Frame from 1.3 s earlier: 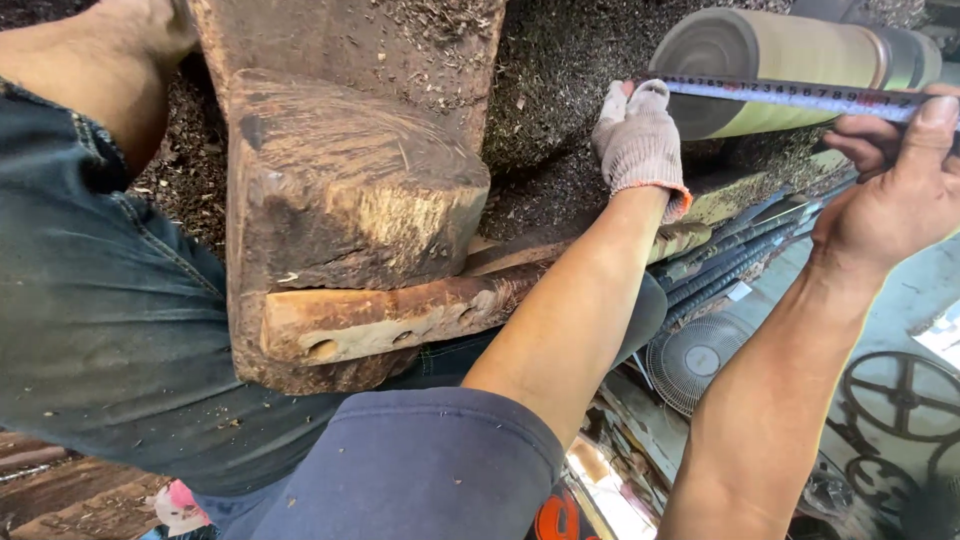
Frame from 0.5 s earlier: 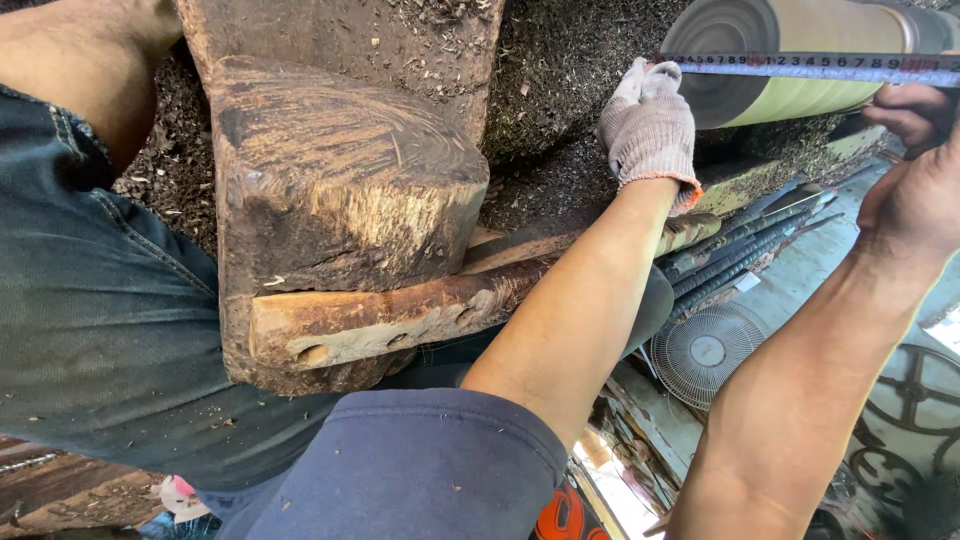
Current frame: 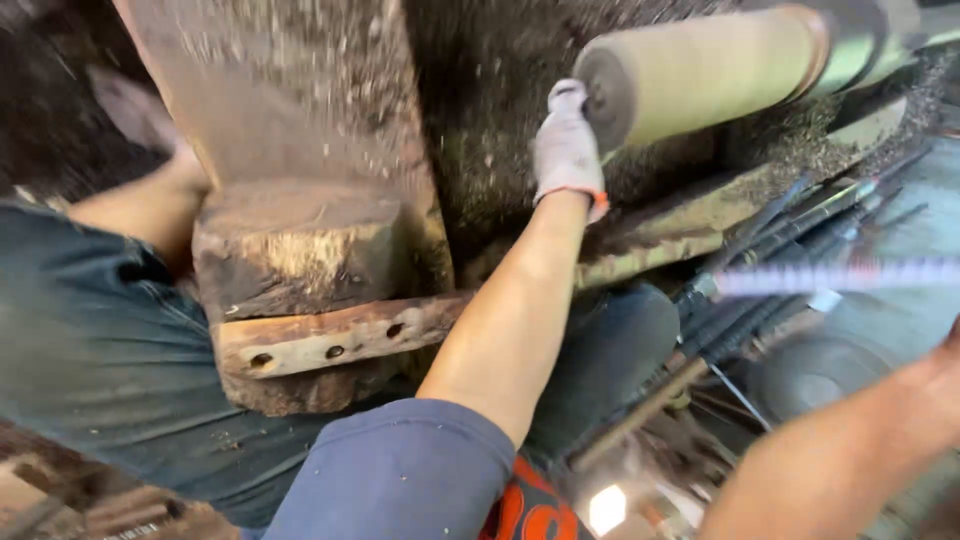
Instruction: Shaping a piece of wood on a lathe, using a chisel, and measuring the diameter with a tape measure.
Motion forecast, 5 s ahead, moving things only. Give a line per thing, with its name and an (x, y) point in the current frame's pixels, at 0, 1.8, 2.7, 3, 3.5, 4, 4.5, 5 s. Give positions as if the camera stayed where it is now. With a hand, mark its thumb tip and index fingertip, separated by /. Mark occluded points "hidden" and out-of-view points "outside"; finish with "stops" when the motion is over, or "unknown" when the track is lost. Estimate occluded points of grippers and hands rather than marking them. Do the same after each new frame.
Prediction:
tape measure: (847, 276) (771, 269) stops
long chisel with black-wrapped handle: hidden (686, 320) (659, 519) (640, 478) (613, 421) (617, 406) (633, 380) (617, 383)
wooden tool rest bar with holes: (442, 318) (442, 318) (442, 318) (442, 318) (567, 224) (606, 225) (606, 225) (595, 235)
left hand: (575, 85)/(593, 108) (730, 246)/(799, 174) outside (739, 320)/(739, 320) (534, 244)/(569, 193) (581, 210)/(591, 202) (613, 229)/(626, 215) (602, 248)/(616, 222)
right hand: outside/(952, 341) (597, 384)/(611, 376) (651, 536)/(583, 493) outside/(642, 476) (639, 523)/(628, 436) (642, 510)/(630, 423) (617, 509)/(620, 417) (591, 519)/(607, 433)

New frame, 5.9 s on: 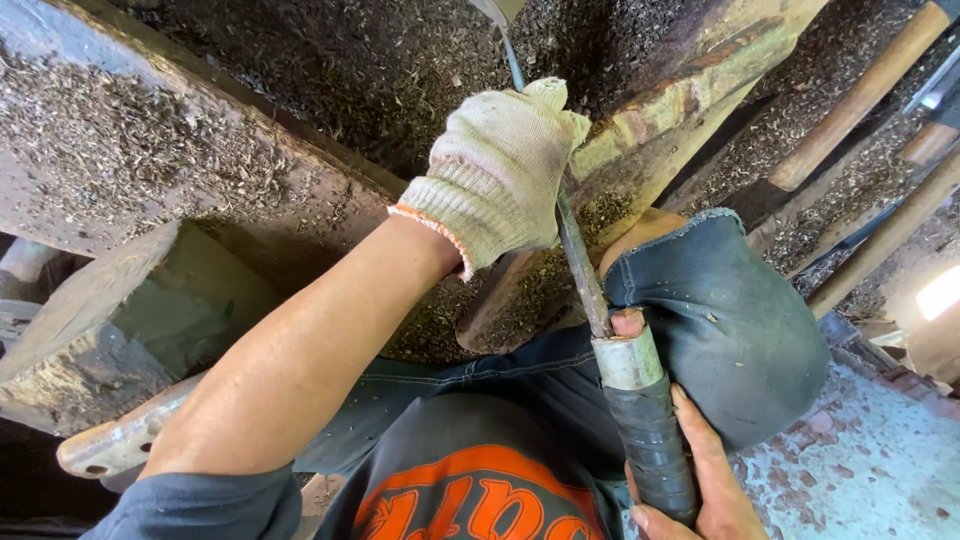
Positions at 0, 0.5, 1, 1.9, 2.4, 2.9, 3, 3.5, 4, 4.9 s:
long chisel with black-wrapped handle: (630, 369) (636, 369) (639, 365) (646, 363) (650, 361) (654, 358) (654, 357) (655, 350) (663, 349) (669, 340)
wooden tool rest bar with holes: (502, 210) (505, 208) (506, 213) (511, 215) (511, 222) (520, 222) (520, 221) (512, 221) (517, 221) (519, 231)
left hand: (543, 213)/(556, 154) (546, 205)/(558, 156) (546, 209)/(557, 156) (551, 209)/(559, 154) (555, 193)/(568, 147) (556, 204)/(565, 153) (553, 200)/(562, 154) (554, 207)/(559, 158) (560, 211)/(563, 150) (564, 196)/(575, 138)
right hand: (634, 510)/(673, 394) (641, 513)/(680, 398) (648, 501)/(683, 387) (652, 497)/(693, 386) (652, 491)/(695, 381) (663, 496)/(698, 379) (664, 490)/(698, 376) (671, 481)/(700, 365) (676, 485)/(700, 362) (690, 469)/(711, 353)

